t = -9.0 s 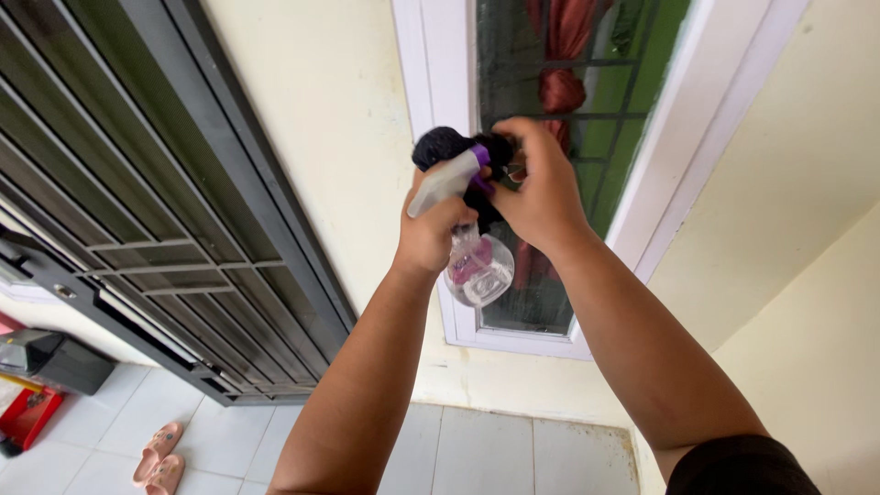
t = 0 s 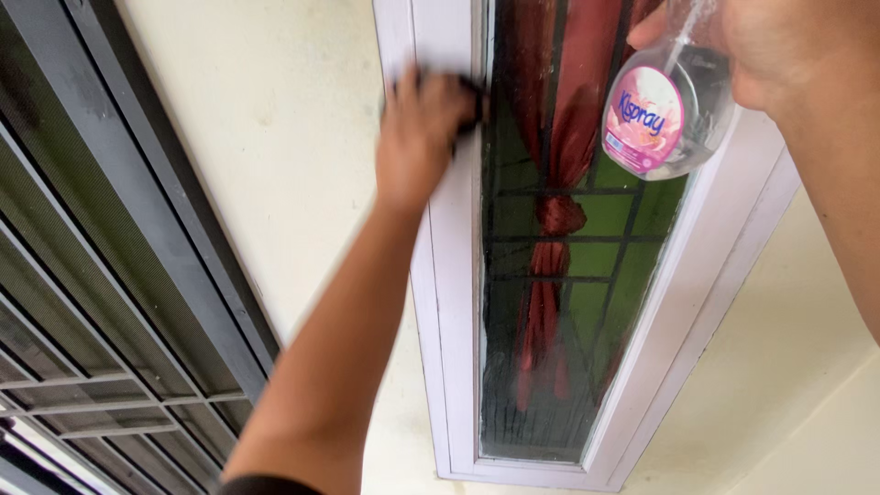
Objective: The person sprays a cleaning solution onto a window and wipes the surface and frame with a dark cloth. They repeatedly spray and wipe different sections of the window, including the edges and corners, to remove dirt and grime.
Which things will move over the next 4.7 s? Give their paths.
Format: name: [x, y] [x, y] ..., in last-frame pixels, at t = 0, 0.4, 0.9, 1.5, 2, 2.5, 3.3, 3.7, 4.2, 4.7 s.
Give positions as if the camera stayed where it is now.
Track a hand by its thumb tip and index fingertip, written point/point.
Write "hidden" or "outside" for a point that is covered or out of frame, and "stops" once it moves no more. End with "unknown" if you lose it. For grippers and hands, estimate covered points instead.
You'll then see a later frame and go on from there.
clear spray bottle with purple nozzle: [677, 76] [613, 148] [583, 293] [585, 359] [564, 364] [559, 368] [548, 385] stops
dark patterned cloth: [447, 103] [448, 80] [452, 114] [454, 201] [458, 291] [453, 231] [454, 229] [457, 293] [453, 197] [459, 137]
left hand: [466, 118]/[464, 107] [443, 97]/[459, 80] [426, 120]/[442, 111] [440, 216]/[457, 203] [450, 290]/[468, 283] [436, 264]/[454, 252] [449, 248]/[460, 236] [457, 298]/[469, 290] [450, 212]/[462, 201] [443, 155]/[465, 139]
right hand: outside [612, 55]/[611, 54] [569, 267]/[581, 221] [564, 343]/[577, 308] [546, 347]/[554, 313] [546, 353]/[553, 317] [537, 367]/[542, 329] [532, 373]/[535, 337] [526, 359]/[531, 324] [531, 366]/[536, 332]

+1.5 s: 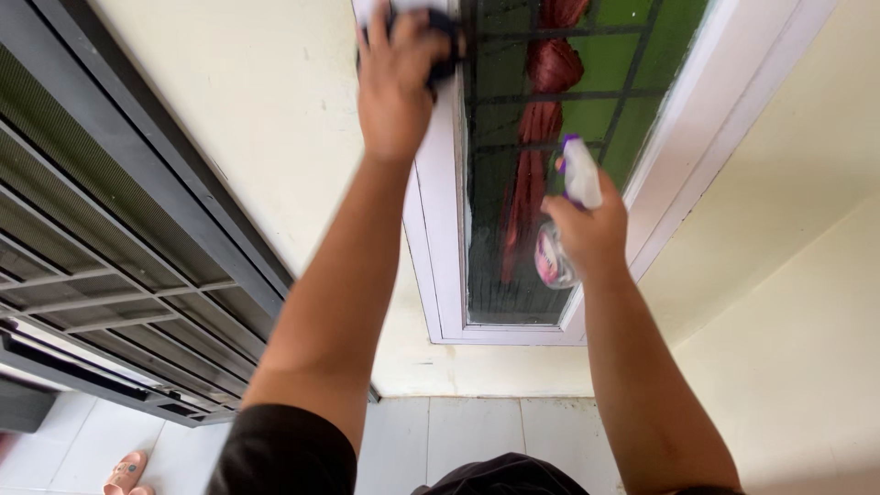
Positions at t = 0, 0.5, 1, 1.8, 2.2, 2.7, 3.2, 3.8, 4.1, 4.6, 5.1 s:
clear spray bottle with purple nozzle: [567, 220] [545, 228] [540, 233] [529, 250] [524, 252] [523, 243] [525, 248] [540, 268] [549, 263] [553, 273] [545, 277]
dark patterned cloth: [424, 44] [434, 158] [426, 88] [427, 83] [434, 162] [422, 36] outside [436, 142] [427, 81] [447, 215] [437, 197]
left hand: [408, 65]/[427, 46] [426, 157]/[445, 148] [410, 129]/[428, 113] [422, 108]/[434, 91] [435, 167]/[447, 156] [420, 57]/[433, 39] outside [434, 148]/[447, 131] [422, 101]/[437, 82] [441, 219]/[453, 211] [432, 206]/[443, 196]
right hand: [546, 205]/[562, 169] [528, 213]/[538, 178] [528, 219]/[536, 182] [518, 234]/[525, 196] [513, 240]/[517, 205] [507, 226]/[513, 191] [512, 233]/[518, 199] [525, 251]/[529, 216] [534, 250]/[541, 216] [537, 264]/[541, 232] [534, 268]/[538, 235]

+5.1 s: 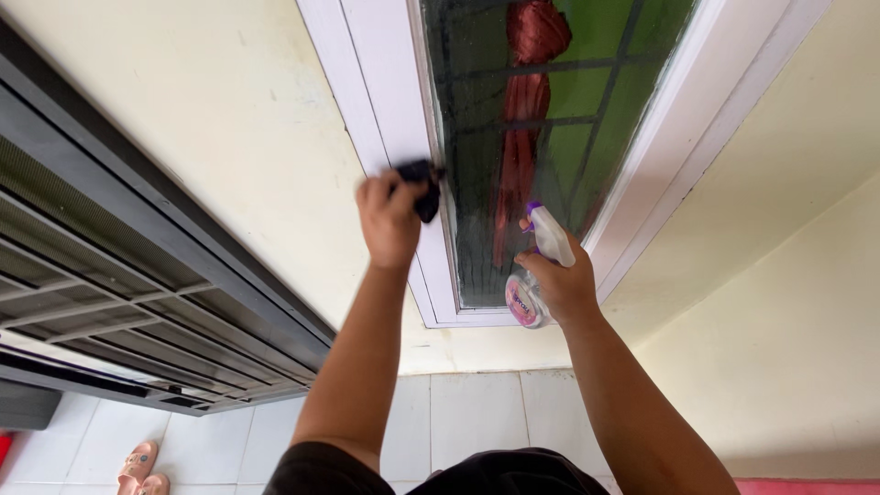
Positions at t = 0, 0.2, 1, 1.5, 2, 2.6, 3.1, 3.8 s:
clear spray bottle with purple nozzle: [536, 271] [535, 282] [525, 299] [530, 290] [521, 318] [516, 320] [509, 332] [502, 351]
dark patterned cloth: [414, 188] [425, 233] [433, 247] [412, 163] [438, 259] [435, 270] [426, 252] [428, 281]
left hand: [408, 198]/[420, 188] [424, 238]/[432, 234] [426, 249]/[438, 240] [402, 179]/[420, 159] [429, 270]/[440, 257] [425, 279]/[437, 264] [419, 267]/[432, 251] [423, 286]/[432, 275]
right hand: [524, 262]/[528, 224] [521, 268]/[524, 232] [516, 285]/[523, 249] [515, 281]/[523, 247] [507, 310]/[508, 281] [503, 307]/[501, 281] [497, 322]/[496, 297] [494, 342]/[493, 317]

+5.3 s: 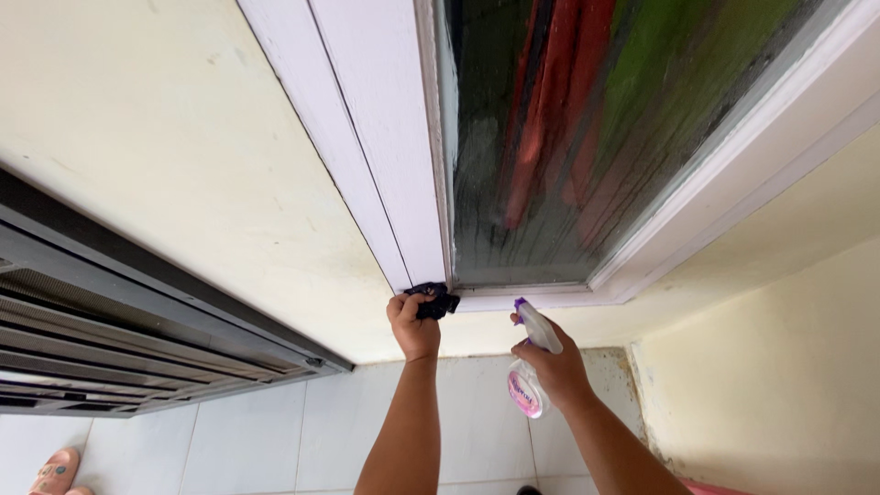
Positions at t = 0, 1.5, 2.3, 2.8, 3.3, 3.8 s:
clear spray bottle with purple nozzle: [531, 362] [574, 394] [600, 392] [691, 430] hidden hidden
dark patterned cloth: [432, 300] [445, 322] [428, 302] [421, 218] hidden hidden
left hand: [426, 310]/[429, 299] [444, 329]/[426, 324] [430, 306]/[402, 300] [418, 219]/[370, 196] unknown
right hand: [518, 351]/[518, 318] [563, 383]/[563, 346] [591, 377]/[589, 335] [670, 397]/[664, 322] unknown

